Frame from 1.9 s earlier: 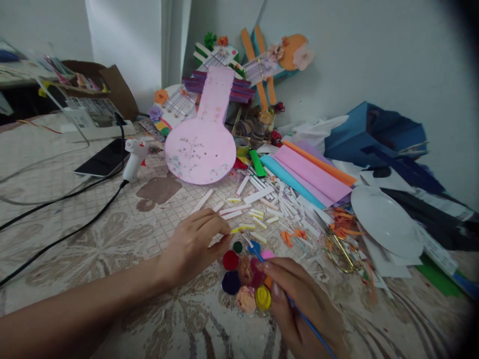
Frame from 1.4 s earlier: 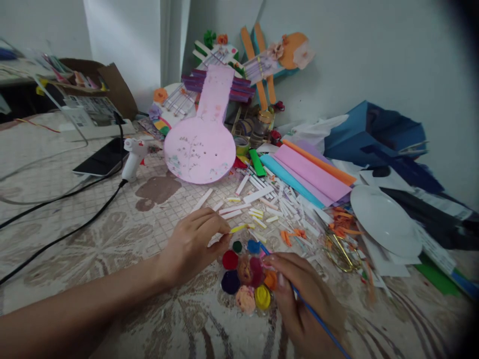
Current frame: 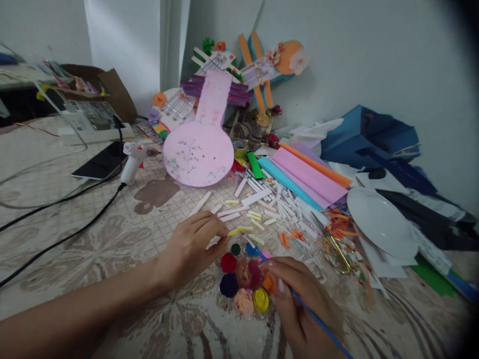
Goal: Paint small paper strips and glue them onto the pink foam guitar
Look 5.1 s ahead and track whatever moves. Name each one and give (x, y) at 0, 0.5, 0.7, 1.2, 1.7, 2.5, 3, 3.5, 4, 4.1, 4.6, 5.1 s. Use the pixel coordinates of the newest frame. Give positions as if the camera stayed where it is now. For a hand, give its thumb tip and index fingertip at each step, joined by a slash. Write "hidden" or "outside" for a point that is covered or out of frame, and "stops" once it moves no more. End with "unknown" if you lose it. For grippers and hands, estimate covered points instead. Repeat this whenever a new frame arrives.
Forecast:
blue paintbrush: (299, 299) (300, 301) (298, 306) (297, 305) (308, 302) (327, 297) (322, 297) (319, 298) (318, 296) (320, 301) (316, 300) (303, 295)
left hand: (224, 235)/(228, 239) (224, 235)/(228, 240) (225, 235)/(227, 240) (223, 235)/(227, 239) (224, 234)/(226, 239) (234, 227)/(226, 232) (232, 229)/(227, 235) (232, 228)/(227, 234) (232, 229)/(226, 233) (232, 228)/(225, 233) (232, 227)/(225, 233) (232, 233)/(228, 240)
right hand: (278, 288)/(266, 268) (277, 289)/(265, 269) (276, 291)/(263, 273) (277, 289)/(264, 270) (280, 281)/(269, 263) (301, 288)/(291, 268) (298, 286)/(287, 268) (296, 288)/(284, 271) (296, 288)/(283, 271) (296, 291)/(284, 273) (295, 293)/(282, 275) (287, 288)/(275, 270)

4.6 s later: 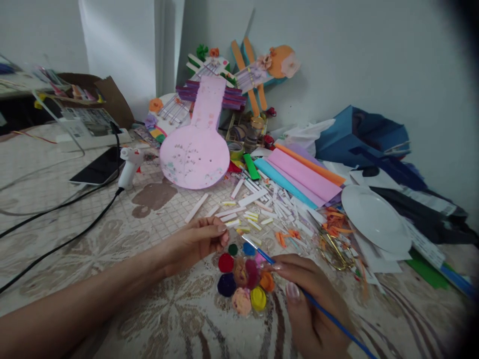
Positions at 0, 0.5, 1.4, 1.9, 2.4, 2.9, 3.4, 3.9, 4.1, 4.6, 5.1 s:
blue paintbrush: (308, 295) (296, 291) (317, 284) (325, 295) (318, 298) (321, 304) (305, 293) (298, 297) (301, 295) stops
small yellow-painted paper strip: (232, 223) (232, 226) (232, 229) (233, 229) (234, 230) (235, 233) stops
left hand: (228, 227)/(221, 234) (228, 233)/(224, 240) (228, 238)/(223, 244) (228, 239)/(223, 244) (229, 238)/(224, 243) (232, 241)/(229, 245) (234, 242)/(228, 251) stops
right hand: (289, 289)/(276, 272) (281, 285)/(269, 268) (293, 272)/(282, 258) (300, 294)/(292, 303) (297, 299)/(289, 307) (294, 293)/(283, 278) (284, 284)/(273, 268) (282, 289)/(269, 273) (283, 287)/(270, 269) stops

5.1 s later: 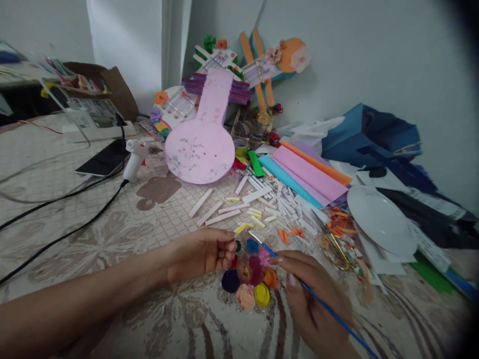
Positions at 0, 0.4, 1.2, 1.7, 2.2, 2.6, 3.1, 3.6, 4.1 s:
blue paintbrush: (310, 291) (305, 295) (306, 295) (309, 293) (308, 295) (317, 293) (314, 294) (314, 296) (308, 301)
right hand: (288, 283)/(277, 267) (288, 285)/(273, 268) (285, 283)/(271, 271) (286, 284)/(272, 269) (289, 286)/(274, 271) (291, 279)/(281, 262) (291, 285)/(278, 267) (289, 285)/(277, 270) (287, 291)/(274, 278)

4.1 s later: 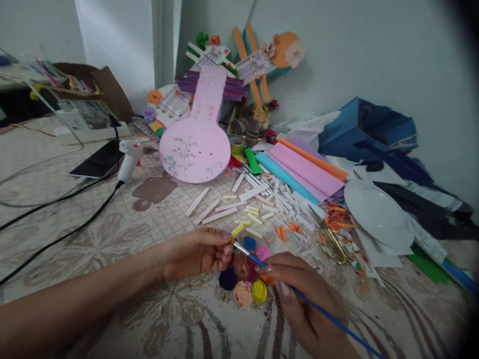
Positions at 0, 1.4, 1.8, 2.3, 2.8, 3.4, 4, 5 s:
blue paintbrush: (302, 296) (311, 290) (306, 295) (304, 296) (304, 296) (301, 296) (300, 295) (305, 294)
right hand: (282, 287)/(268, 275) (288, 280)/(276, 264) (284, 285)/(271, 271) (285, 286)/(271, 274) (286, 288)/(271, 274) (282, 291)/(268, 277) (286, 289)/(272, 273) (288, 290)/(276, 272)

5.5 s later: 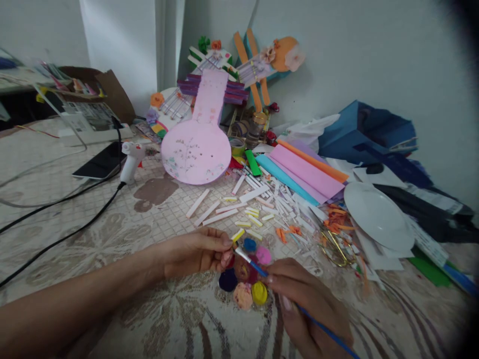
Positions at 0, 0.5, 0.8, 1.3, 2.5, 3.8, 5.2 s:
blue paintbrush: (296, 305) (354, 303) (334, 306) (327, 310) (309, 309) (307, 306) (313, 300)
right hand: (284, 301)/(271, 284) (325, 299)/(314, 306) (307, 301)/(298, 309) (302, 306)/(290, 312) (286, 297)/(272, 280) (288, 293)/(274, 276) (289, 289)/(275, 272)

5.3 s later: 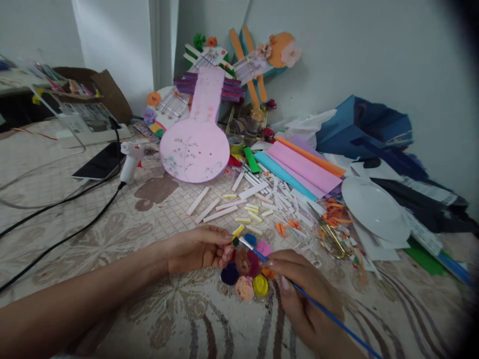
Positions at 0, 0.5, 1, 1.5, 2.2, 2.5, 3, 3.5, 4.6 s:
blue paintbrush: (303, 293) (303, 293) (310, 292) (305, 292) (309, 289) (309, 290) (303, 295) (301, 298) (329, 288)
left hand: (238, 240)/(229, 249) (237, 240)/(230, 248) (238, 241)/(229, 249) (237, 242)/(230, 249) (238, 242)/(229, 249) (237, 241)/(228, 248) (237, 241)/(229, 247) (237, 242)/(229, 248) (227, 236)/(225, 244)
right hand: (285, 282)/(272, 269) (284, 280)/(270, 267) (287, 278)/(274, 265) (286, 281)/(272, 268) (287, 277)/(274, 262) (286, 278)/(273, 263) (287, 290)/(272, 278) (285, 291)/(270, 277) (304, 280)/(290, 268)

